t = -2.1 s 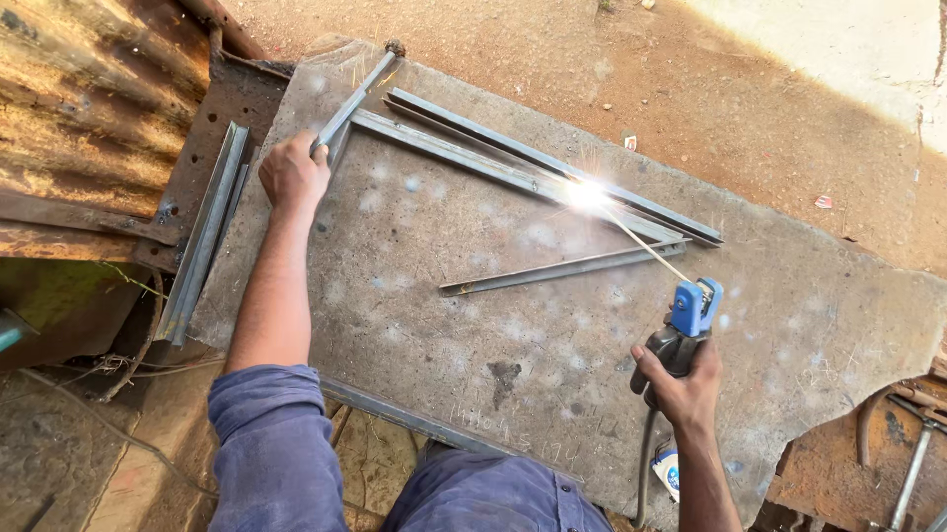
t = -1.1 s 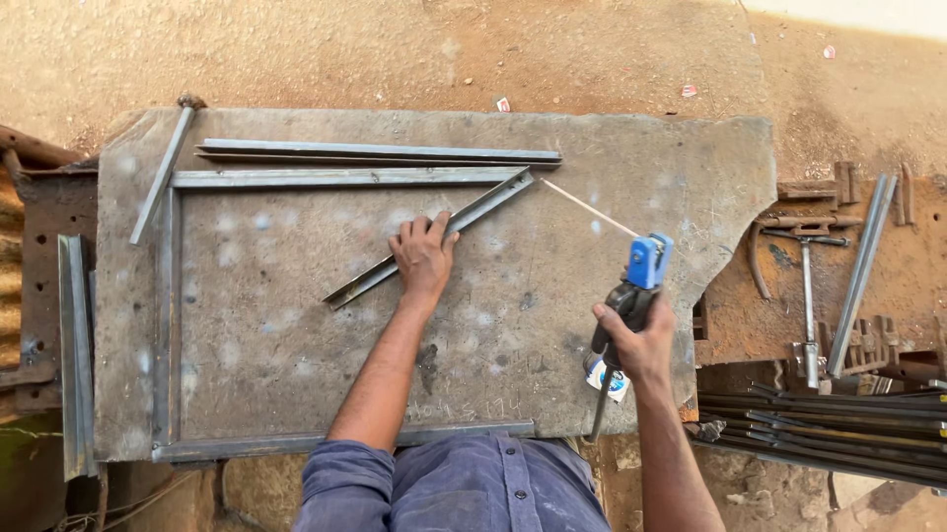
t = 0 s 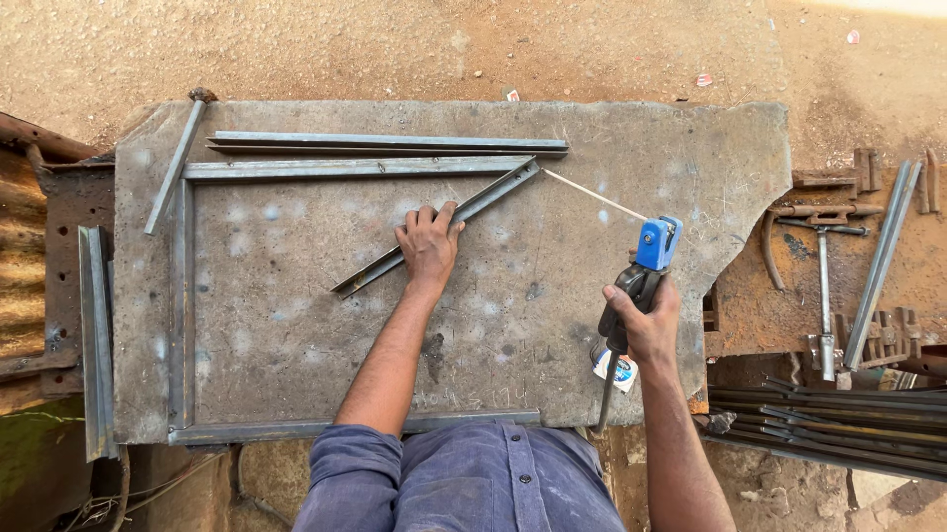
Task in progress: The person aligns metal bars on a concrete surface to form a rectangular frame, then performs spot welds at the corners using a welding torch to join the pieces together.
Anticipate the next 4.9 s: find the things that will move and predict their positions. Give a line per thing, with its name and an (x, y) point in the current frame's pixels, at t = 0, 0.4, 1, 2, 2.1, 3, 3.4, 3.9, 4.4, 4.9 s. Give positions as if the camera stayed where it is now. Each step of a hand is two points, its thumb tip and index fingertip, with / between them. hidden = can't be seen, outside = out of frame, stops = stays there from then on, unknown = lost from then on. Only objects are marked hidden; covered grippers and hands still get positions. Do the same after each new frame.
blue and black welding electrode holder: (642, 275) (612, 280) (625, 283) (656, 290) (690, 301) (889, 490) (932, 392) (924, 342) (919, 320) (911, 295)
short steel angle bar: (436, 229) (436, 230) (436, 230) (437, 225) (441, 223) (442, 217) (475, 260) (525, 279) (500, 249) (529, 286)
left hand: (463, 228)/(452, 206) (461, 227)/(451, 207) (462, 228)/(451, 208) (464, 224)/(453, 203) (466, 223)/(454, 201) (461, 219)/(453, 197) (487, 270)/(470, 253) (533, 278)/(515, 258) (483, 278)/(520, 254) (540, 297)/(529, 290)
right hand: (606, 292)/(632, 260) (576, 304)/(601, 283) (589, 302)/(615, 280) (615, 305)/(647, 272) (653, 308)/(672, 277) outside/(935, 415) outside/(917, 368) outside/(906, 322) outside/(903, 303) outside/(891, 284)

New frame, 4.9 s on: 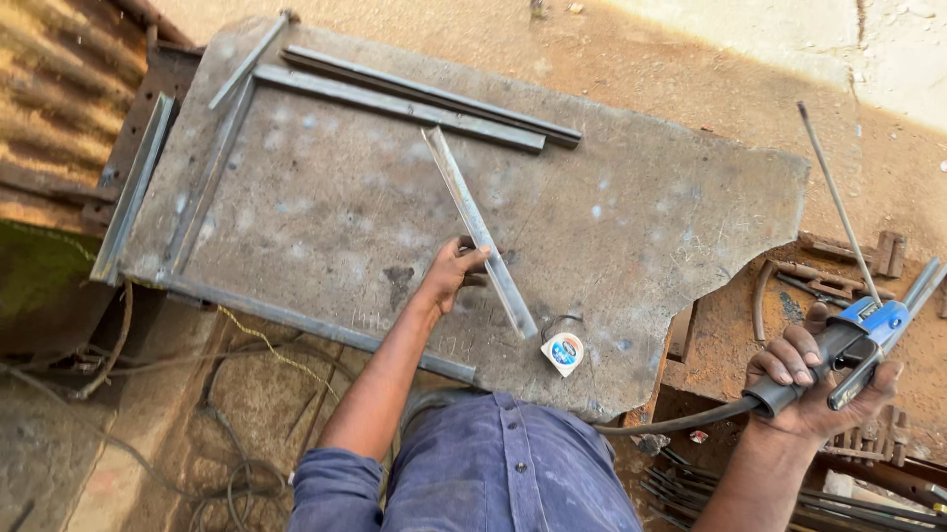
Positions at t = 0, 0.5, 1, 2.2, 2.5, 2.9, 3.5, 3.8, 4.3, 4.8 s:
blue and black welding electrode holder: (838, 347) (851, 323) (818, 271) (633, 197) (627, 198) (633, 218) (595, 216) (585, 216) (588, 224) (581, 222)
short steel angle bar: (479, 233) (454, 246) (411, 237) (276, 182) (276, 174) (190, 124) (188, 120) (190, 108) (199, 102) (184, 87)
left hand: (487, 249)/(485, 245) (468, 264)/(456, 254) (427, 248)/(402, 233) (294, 181)/(254, 175) (294, 174)/(258, 168) (218, 127)/(183, 126) (208, 112)/(179, 115) (217, 107)/(177, 106) (225, 108)/(192, 101) (213, 94)/(174, 88)
right hand: (892, 382)/(821, 332) (920, 358)/(840, 306) (820, 287)/(791, 242) (600, 219)/(625, 187) (597, 221)/(619, 190) (600, 240)/(627, 200) (563, 232)/(589, 206) (552, 232)/(580, 202) stops

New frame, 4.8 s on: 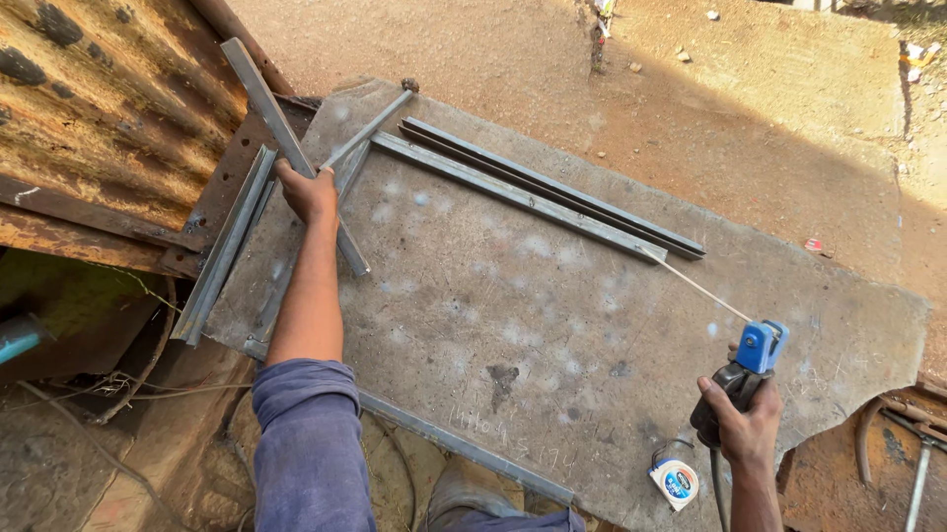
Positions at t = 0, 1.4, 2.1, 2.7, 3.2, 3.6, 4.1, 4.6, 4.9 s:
blue and black welding electrode holder: (744, 374) (836, 395) (906, 435) outside (946, 419) (819, 368) (793, 359) (787, 363) (765, 371)
short steel angle bar: (300, 163) (389, 338) (590, 402) (633, 356) stops
left hand: (329, 171)/(290, 162) (415, 333)/(394, 309) (592, 442)/(570, 414) (641, 365)/(625, 342) (632, 364)/(615, 337) stops
right hand: (704, 383)/(735, 351) (848, 403)/(806, 362) (920, 449)/(870, 400) outside (904, 430)/(910, 377) (783, 391)/(803, 363) (758, 382)/(778, 357) (756, 387)/(775, 362) (737, 398)/(769, 349)

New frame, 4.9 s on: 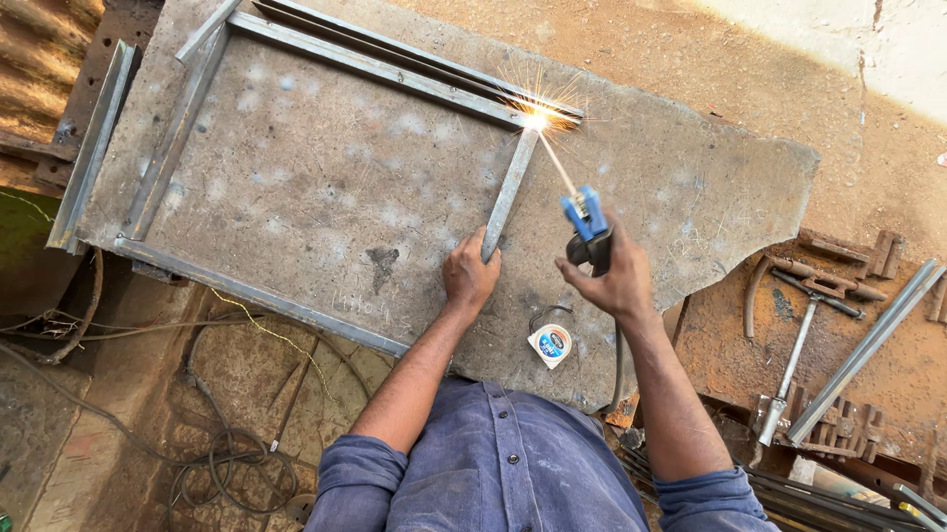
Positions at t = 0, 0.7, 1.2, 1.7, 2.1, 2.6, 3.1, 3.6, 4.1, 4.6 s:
blue and black welding electrode holder: (590, 235) (632, 236) (693, 244) (699, 251) (687, 245) (645, 214) (628, 210) (617, 211) (618, 220) (622, 231)
short steel angle bar: (490, 244) (485, 247) (492, 184) (495, 240) (496, 251) stops
left hand: (495, 253)/(479, 227) (496, 251)/(480, 229) (467, 183)/(459, 154) (494, 249)/(488, 221) (500, 265)/(484, 239) stops
right hand: (562, 263)/(596, 214) (596, 258)/(625, 234) (650, 250)/(687, 218) (656, 258)/(688, 225) (642, 258)/(676, 221) (604, 240)/(633, 215) (593, 239)/(620, 217) (584, 239)/(608, 214) (583, 246)/(608, 218) (587, 257)/(615, 221)

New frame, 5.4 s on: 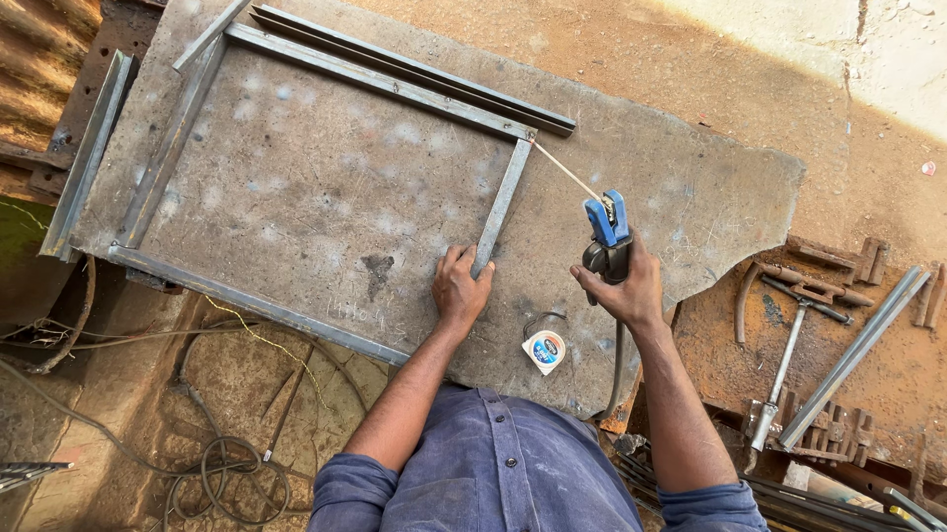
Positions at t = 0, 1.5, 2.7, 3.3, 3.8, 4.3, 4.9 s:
blue and black welding electrode holder: (608, 244) (582, 255) (584, 252) (584, 253) (601, 256) (719, 328) (714, 484)
short steel angle bar: (482, 257) (481, 257) (481, 259) (482, 259) (484, 259) (488, 249) (506, 241)
left hand: (490, 269)/(471, 249) (489, 269)/(472, 248) (489, 268)/(473, 247) (490, 267)/(474, 247) (491, 269)/(474, 247) (494, 267)/(480, 247) (509, 272)/(493, 238)
right hand: (578, 268)/(609, 229) (557, 284)/(587, 226) (559, 281)/(592, 225) (556, 281)/(588, 227) (566, 275)/(607, 229) (676, 323)/(726, 312) (684, 468)/(722, 461)

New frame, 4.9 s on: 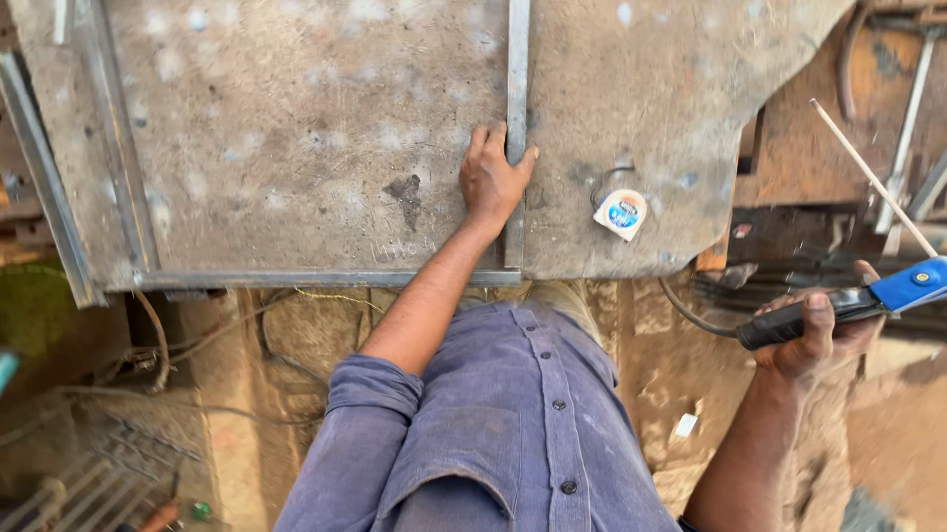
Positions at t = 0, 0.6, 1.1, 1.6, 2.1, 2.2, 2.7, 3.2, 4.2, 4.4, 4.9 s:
blue and black welding electrode holder: (858, 303) (678, 446) (602, 463) (597, 454) (587, 449) (583, 449) (577, 446) (577, 447) (576, 446) stops
short steel angle bar: (516, 118) (508, 155) stops
left hand: (534, 154)/(500, 121) (474, 303)/(523, 232) (478, 299)/(518, 230) (480, 297)/(517, 232) (478, 297)/(516, 231) (478, 297)/(516, 231) (477, 296)/(516, 231) (477, 295)/(516, 230) (478, 295)/(517, 230) (478, 294)/(517, 230) (473, 280)/(522, 228)
right hand: (817, 300)/(860, 273) (626, 452)/(669, 411) (563, 473)/(612, 423) (564, 468)/(604, 415) (557, 467)/(595, 408) (555, 470)/(595, 409) (546, 468)/(587, 404) (546, 466)/(589, 407) (546, 466)/(586, 405) (545, 466)/(585, 406) (539, 469)/(581, 409)

